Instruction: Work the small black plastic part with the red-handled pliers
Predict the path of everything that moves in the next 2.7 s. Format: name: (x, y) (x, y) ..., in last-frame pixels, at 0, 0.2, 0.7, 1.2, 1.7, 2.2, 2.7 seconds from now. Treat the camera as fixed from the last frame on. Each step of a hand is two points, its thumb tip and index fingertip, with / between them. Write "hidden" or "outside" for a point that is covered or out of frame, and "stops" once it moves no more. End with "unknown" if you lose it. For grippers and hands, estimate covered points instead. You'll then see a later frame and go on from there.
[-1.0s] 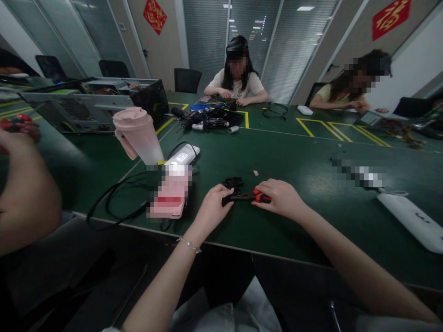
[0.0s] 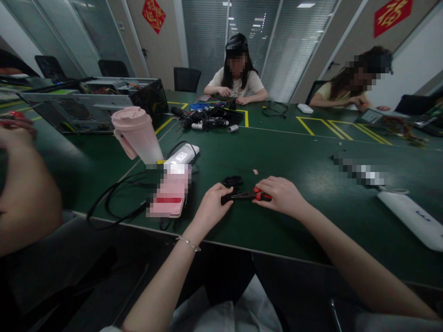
red-handled pliers: (257, 196) (256, 195) (259, 190) (263, 189) (268, 183) (277, 174) (276, 175)
left hand: (231, 201)/(236, 189) (231, 201)/(236, 188) (232, 201)/(237, 190) (232, 201)/(235, 188) (232, 201)/(234, 188) (230, 206)/(232, 191) (173, 214)/(164, 199)
right hand: (255, 201)/(256, 189) (255, 201)/(256, 189) (258, 197)/(260, 186) (262, 196)/(262, 186) (267, 190)/(267, 183) (276, 181)/(276, 173) (275, 183)/(275, 174)

